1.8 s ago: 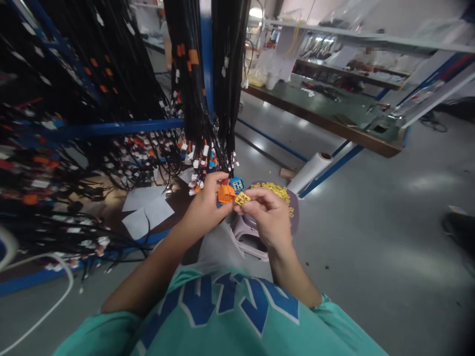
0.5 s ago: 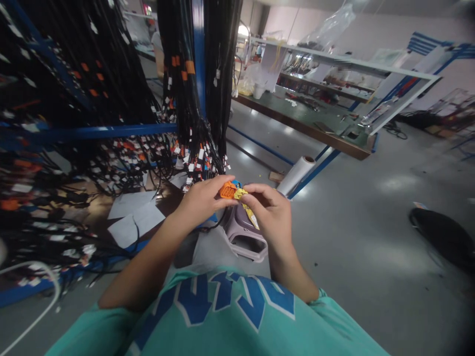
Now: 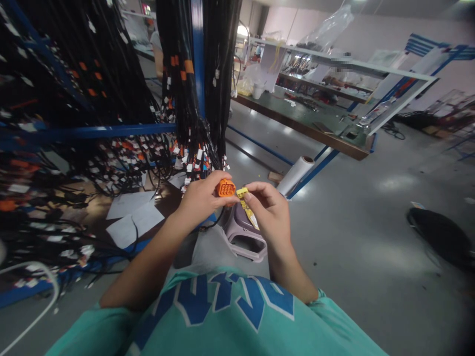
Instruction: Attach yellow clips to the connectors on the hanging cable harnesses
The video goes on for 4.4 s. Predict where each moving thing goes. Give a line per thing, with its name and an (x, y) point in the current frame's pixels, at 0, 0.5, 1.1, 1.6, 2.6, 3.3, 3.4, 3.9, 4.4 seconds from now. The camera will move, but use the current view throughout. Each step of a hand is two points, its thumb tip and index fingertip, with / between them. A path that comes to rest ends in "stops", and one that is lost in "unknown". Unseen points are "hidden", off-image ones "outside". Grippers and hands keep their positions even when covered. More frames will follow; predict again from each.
black cable harness with large orange and blue connectors: (226, 188) (228, 187) (230, 187) (232, 186) (220, 190) (210, 189) (186, 184) (201, 194) (202, 198)
yellow multi-hole clip: (242, 192) (233, 190) (233, 190) (233, 188) (220, 193) (209, 190) (184, 184) (192, 199) (187, 207)
left hand: (235, 197)/(230, 179) (233, 196)/(236, 181) (237, 199)/(237, 179) (232, 194)/(237, 181) (224, 198)/(225, 186) (214, 192)/(212, 183) (189, 183)/(187, 175) (193, 209)/(197, 190) (187, 216)/(196, 198)
right hand: (245, 195)/(243, 191) (237, 194)/(237, 194) (236, 192)/(236, 191) (232, 193)/(240, 187) (224, 198)/(225, 189) (224, 197)/(221, 188) (238, 186)/(236, 180) (204, 180)/(200, 174) (196, 175)/(187, 180)

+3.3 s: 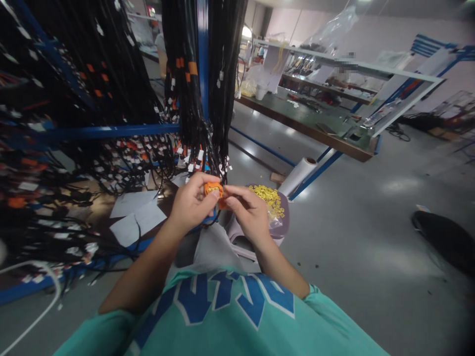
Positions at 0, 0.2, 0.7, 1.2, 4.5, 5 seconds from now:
black cable harness with large orange and blue connectors: (213, 189) (190, 184) (203, 195) (202, 200) (222, 192) (222, 192)
yellow multi-hole clip: (213, 190) (189, 183) (197, 199) (192, 206) hidden hidden
left hand: (218, 192)/(216, 183) (194, 182)/(192, 175) (198, 208)/(202, 190) (191, 215)/(201, 197) (204, 162)/(213, 163) unknown
right hand: (228, 197)/(225, 188) (242, 186)/(239, 181) (208, 180)/(204, 174) (200, 175)/(190, 180) unknown

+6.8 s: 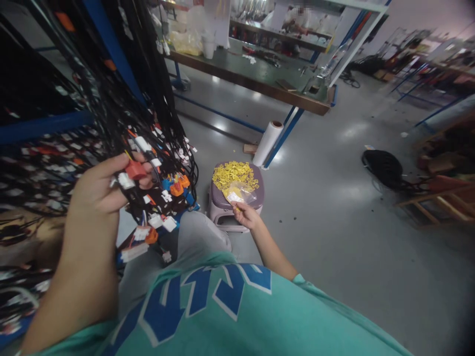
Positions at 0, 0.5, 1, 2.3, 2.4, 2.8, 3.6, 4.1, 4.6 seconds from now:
black cable harness with red, white and orange connectors: (139, 180) (136, 182) (140, 184) (166, 181) (167, 180) (170, 178) stops
small yellow clip: (233, 204) (223, 202) (203, 197) (174, 173) (175, 170) (175, 161) (178, 157) (176, 158) hidden
left hand: (129, 161)/(138, 158) (126, 168)/(138, 158) (136, 168)/(140, 163) (162, 164)/(164, 157) (164, 164)/(166, 157) (168, 162)/(171, 155) stops

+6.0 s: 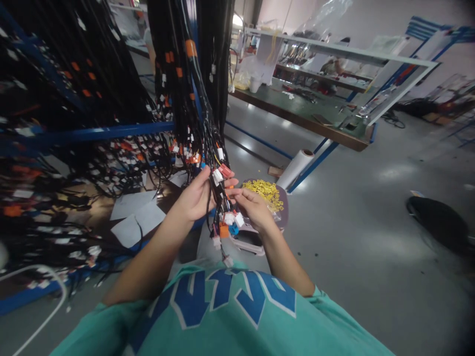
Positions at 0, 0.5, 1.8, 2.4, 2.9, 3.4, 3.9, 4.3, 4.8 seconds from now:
black cable harness with red, white and orange connectors: (220, 186) (217, 190) (210, 191) (208, 191) (208, 191) (207, 190) (204, 191) stops
left hand: (212, 164)/(231, 175) (232, 200)/(226, 187) (217, 215)/(223, 213) (219, 212)/(222, 216) (220, 213)/(221, 216) (216, 215)/(215, 223) (203, 218)/(212, 226) (198, 222)/(207, 227) (208, 211)/(214, 212)
right hand: (234, 194)/(230, 197) (234, 183)/(233, 187) (220, 172)/(215, 166) (223, 170)/(218, 166) (225, 168)/(217, 167) (224, 169)/(215, 165) (225, 170)/(217, 167) (226, 168)/(222, 165) (239, 196)/(236, 187)

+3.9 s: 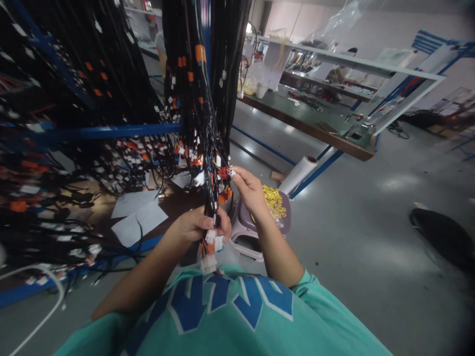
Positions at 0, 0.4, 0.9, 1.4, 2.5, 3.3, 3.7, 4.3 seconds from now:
black cable harness with red, white and orange connectors: (212, 196) (211, 197) (213, 199) (213, 198) (217, 198) (216, 195) (219, 198) (221, 203)
left hand: (211, 224)/(218, 232) (207, 229)/(214, 233) (216, 217)/(220, 218) (216, 217)/(218, 218) (228, 207)/(231, 207) (221, 200)/(225, 190) (229, 202)/(230, 201) (223, 214)/(229, 207)
right hand: (233, 175)/(225, 172) (234, 174)/(230, 170) (243, 201)/(242, 192) (248, 205)/(248, 205) (248, 207)/(247, 205) (249, 207)/(248, 203) (244, 208)/(245, 204) (244, 210)/(243, 208)

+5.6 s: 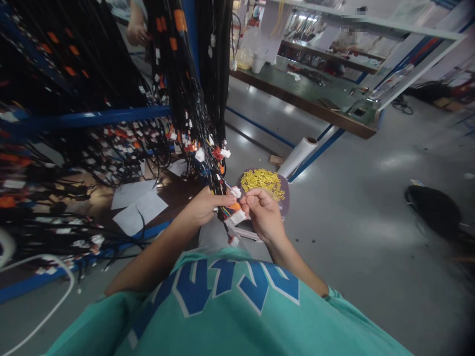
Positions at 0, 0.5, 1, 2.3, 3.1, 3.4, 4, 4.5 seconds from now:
small yellow clip: hidden hidden (245, 198) (247, 190) (244, 190) (246, 185) (239, 192) (240, 194)
left hand: (240, 202)/(235, 200) (237, 190)/(234, 195) (231, 196)/(233, 192) (228, 182)/(231, 184) (233, 184)/(232, 187) (233, 183)/(232, 188) (235, 185)/(233, 190) (235, 189)/(230, 193)
right hand: (247, 196)/(247, 197) (244, 207)/(240, 209) (249, 196)/(248, 195) (249, 190)/(246, 189) (245, 187)/(245, 193) (247, 183)/(246, 191) (241, 192)/(240, 196) (242, 196)/(240, 199)

